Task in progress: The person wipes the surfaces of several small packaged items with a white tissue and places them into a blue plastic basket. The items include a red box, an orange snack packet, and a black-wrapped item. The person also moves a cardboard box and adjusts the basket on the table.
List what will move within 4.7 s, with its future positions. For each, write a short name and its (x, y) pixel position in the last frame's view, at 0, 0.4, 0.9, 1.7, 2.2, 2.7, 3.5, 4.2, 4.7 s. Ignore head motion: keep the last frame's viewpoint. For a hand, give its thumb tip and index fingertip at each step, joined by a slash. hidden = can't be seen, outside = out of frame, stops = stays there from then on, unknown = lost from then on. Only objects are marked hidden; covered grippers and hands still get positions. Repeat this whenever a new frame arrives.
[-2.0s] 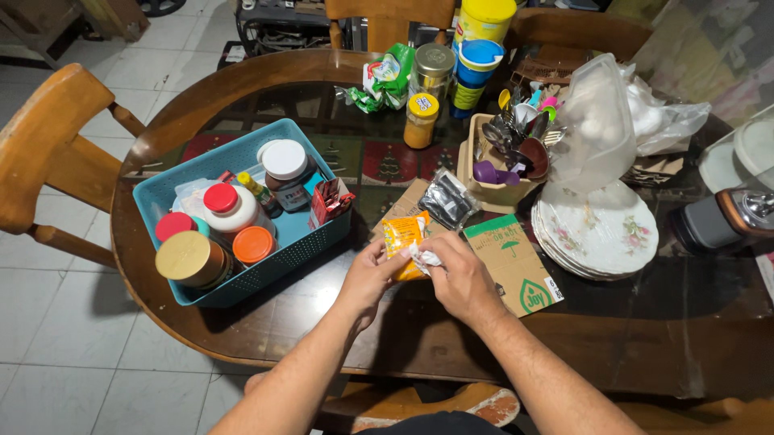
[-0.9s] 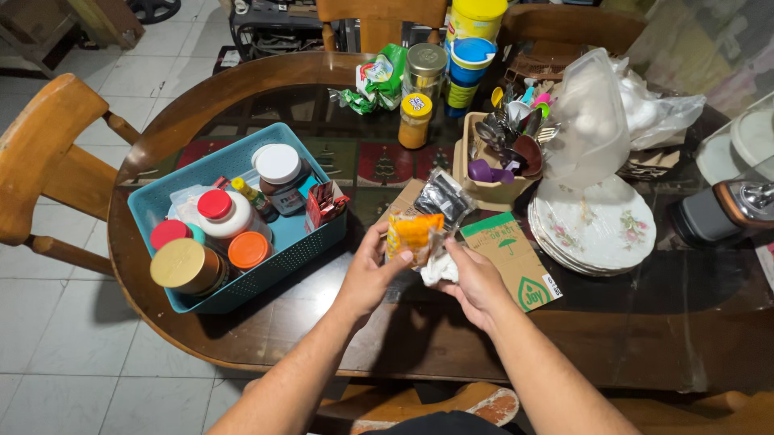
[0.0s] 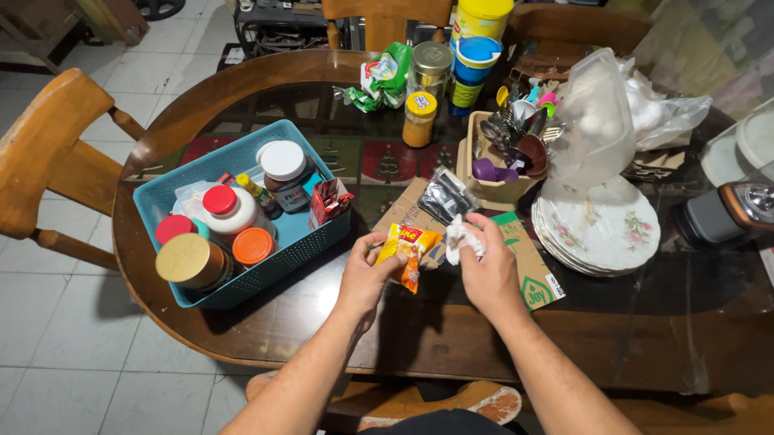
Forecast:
orange and yellow snack packet: (408, 251) (403, 265) (400, 267) (410, 270) (405, 270) (407, 270) (399, 264) (409, 262) (403, 255)
crumpled white tissue: (463, 240) (436, 259) (429, 258) (440, 252) (463, 256) (446, 256) (431, 254) (443, 249) (455, 243)
left hand: (401, 258)/(388, 237) (401, 273)/(392, 247) (400, 271)/(394, 247) (405, 277)/(400, 252) (397, 281)/(392, 251) (405, 277)/(406, 261) (400, 270)/(403, 251) (405, 268)/(408, 250) (396, 263)/(393, 244)
right hand: (465, 247)/(465, 224) (443, 261)/(434, 249) (443, 260)/(430, 248) (444, 256)/(436, 243) (455, 253)/(456, 247) (446, 260)/(441, 248) (441, 256)/(432, 244) (450, 254)/(443, 241) (460, 247)/(451, 232)

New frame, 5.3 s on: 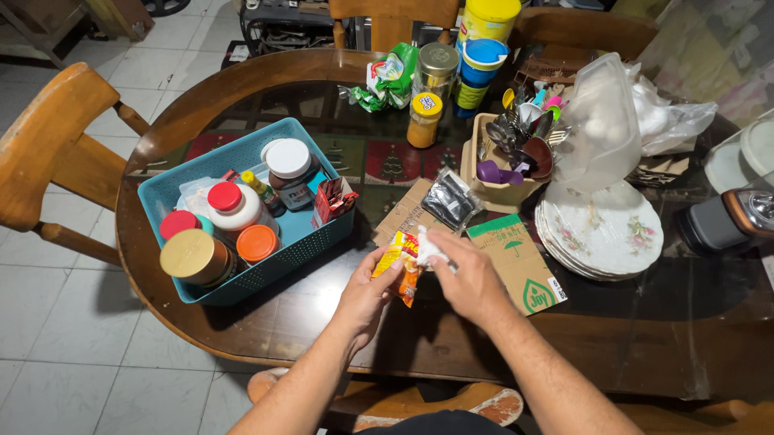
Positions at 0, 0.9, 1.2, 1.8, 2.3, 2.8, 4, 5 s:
orange and yellow snack packet: (402, 262) (409, 267) (405, 271) (407, 273) (405, 272) (410, 269) (418, 270) (410, 270)
crumpled white tissue: (429, 250) (445, 255) (436, 264) (441, 262) (437, 273) (466, 261) (468, 261) (451, 261)
left hand: (397, 264)/(397, 248) (400, 269)/(398, 255) (401, 271)/(399, 257) (403, 273)/(400, 258) (403, 275)/(399, 260) (405, 274)/(395, 254) (422, 280)/(415, 265) (407, 270)/(396, 264)
right hand: (435, 259)/(430, 234) (442, 254)/(442, 245) (441, 265)/(437, 253) (439, 263)/(439, 251) (437, 274)/(436, 262) (463, 258)/(468, 248) (454, 263)/(455, 252) (446, 265)/(450, 252)

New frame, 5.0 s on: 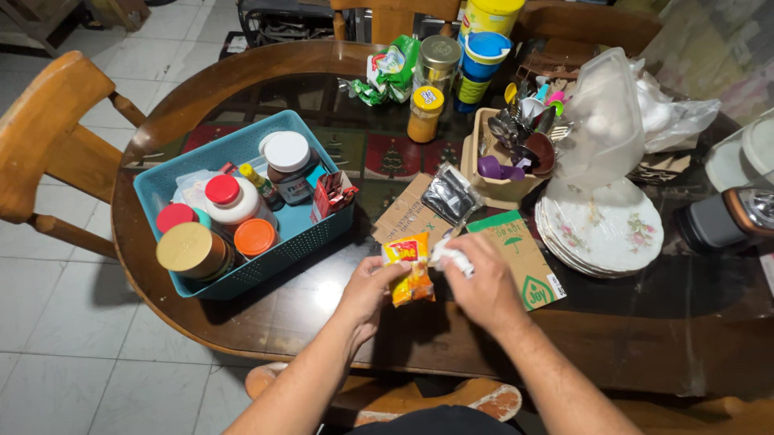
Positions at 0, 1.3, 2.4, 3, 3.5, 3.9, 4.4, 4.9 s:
orange and yellow snack packet: (409, 266) (417, 281) (515, 246) (646, 265) (691, 287) (678, 281) (668, 280) (650, 275)
crumpled white tissue: (451, 257) (453, 258) (555, 255) (708, 285) (760, 305) (738, 295) (731, 300) (704, 292)
left hand: (406, 266)/(395, 259) (421, 287)/(411, 264) (521, 264)/(510, 234) (652, 289)/(646, 253) (688, 308)/(684, 269) (675, 307)/(671, 267) (671, 304)/(663, 265) (653, 298)/(645, 263)
right hand: (446, 262)/(450, 248) (441, 260)/(443, 249) (546, 253)/(549, 239) (701, 275)/(708, 264) (741, 290)/(750, 281) (724, 288)/(729, 279) (716, 290)/(718, 280) (701, 283)/(704, 274)

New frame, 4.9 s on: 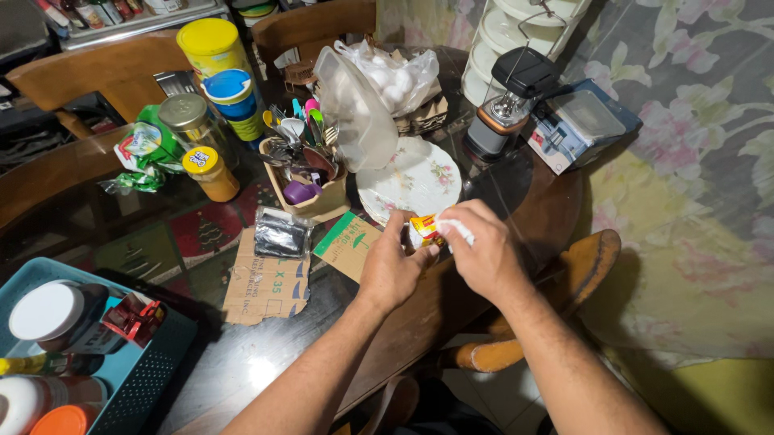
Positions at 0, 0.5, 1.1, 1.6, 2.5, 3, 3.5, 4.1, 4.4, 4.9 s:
orange and yellow snack packet: (423, 232) (413, 230) (371, 253) (317, 280) (232, 326) (83, 358) (55, 345) (113, 334) (114, 340) (105, 352)
crumpled white tissue: (453, 230) (443, 221) (387, 244) (297, 292) (269, 362) (266, 342) (263, 332) (271, 314) (281, 309) (292, 301)
left hand: (434, 250)/(416, 224) (420, 249)/(398, 225) (376, 275)/(353, 256) (317, 307)/(288, 288) (177, 358)/(195, 337) (21, 390)/(19, 376) (21, 379)/outside (60, 363)/(56, 339) (60, 356)/(53, 343) (29, 339)/(22, 338)
right hand: (448, 224)/(447, 214) (434, 217)/(431, 210) (382, 241)/(375, 233) (306, 293)/(301, 285) (243, 352)/(240, 347) (249, 336)/(253, 336) (246, 323)/(248, 325) (258, 306)/(261, 310) (268, 302)/(269, 305) (284, 293)/(282, 295)

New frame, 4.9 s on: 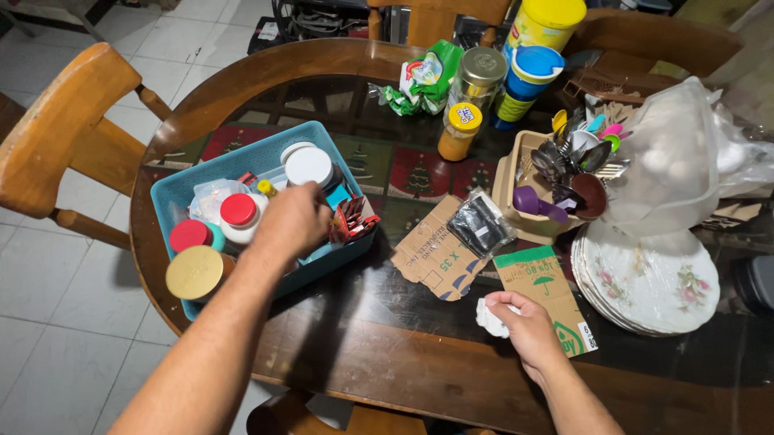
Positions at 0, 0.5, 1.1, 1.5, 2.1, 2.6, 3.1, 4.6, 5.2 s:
crumpled white tissue: (492, 317) (503, 266) (505, 250) (510, 284) (518, 334) (428, 337) (395, 347) (393, 333) (433, 332)
black item in clear plastic wrap: (480, 225) (480, 225) (477, 221) (467, 253) (454, 314) (406, 313) (395, 295) (400, 277) (406, 291)
left hand: (324, 209)/(318, 203) (427, 264)/(426, 253) (417, 282)/(416, 269) (454, 288)/(447, 224) (438, 325)/(436, 296) (399, 330)/(397, 309) (382, 330)/(377, 306) (375, 305)/(384, 296) (378, 311)/(388, 299)
right hand: (491, 305)/(485, 303) (502, 244)/(508, 244) (512, 235)/(508, 233) (514, 257)/(512, 257) (523, 300)/(516, 303) (421, 349)/(423, 318) (407, 362)/(406, 342) (406, 352)/(403, 334) (444, 350)/(441, 334)

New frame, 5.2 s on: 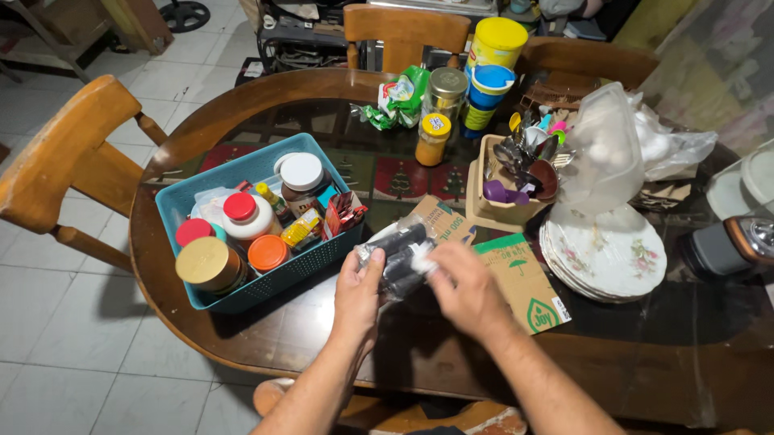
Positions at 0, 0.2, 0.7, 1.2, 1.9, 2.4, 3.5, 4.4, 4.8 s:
crumpled white tissue: (422, 257) (411, 260) (475, 253) (464, 250) (450, 255) (427, 270) (425, 281) (431, 271) (417, 272)
black item in clear plastic wrap: (398, 256) (412, 256) (417, 260) (433, 250) (413, 270) (403, 270) (408, 269) (400, 258) (390, 254)
left hand: (377, 252)/(385, 247) (396, 256)/(401, 250) (388, 248)/(394, 242) (404, 256)/(391, 240) (407, 265)/(408, 255) (392, 261)/(401, 253) (396, 264)/(404, 252) (384, 256)/(390, 246) (375, 252)/(383, 237)
right hand: (431, 271)/(428, 258) (427, 272)/(423, 257) (482, 238)/(473, 236) (442, 262)/(454, 235) (445, 258)/(442, 231) (433, 277)/(429, 262) (427, 289)/(429, 279) (431, 263)/(430, 254) (422, 267)/(420, 256)

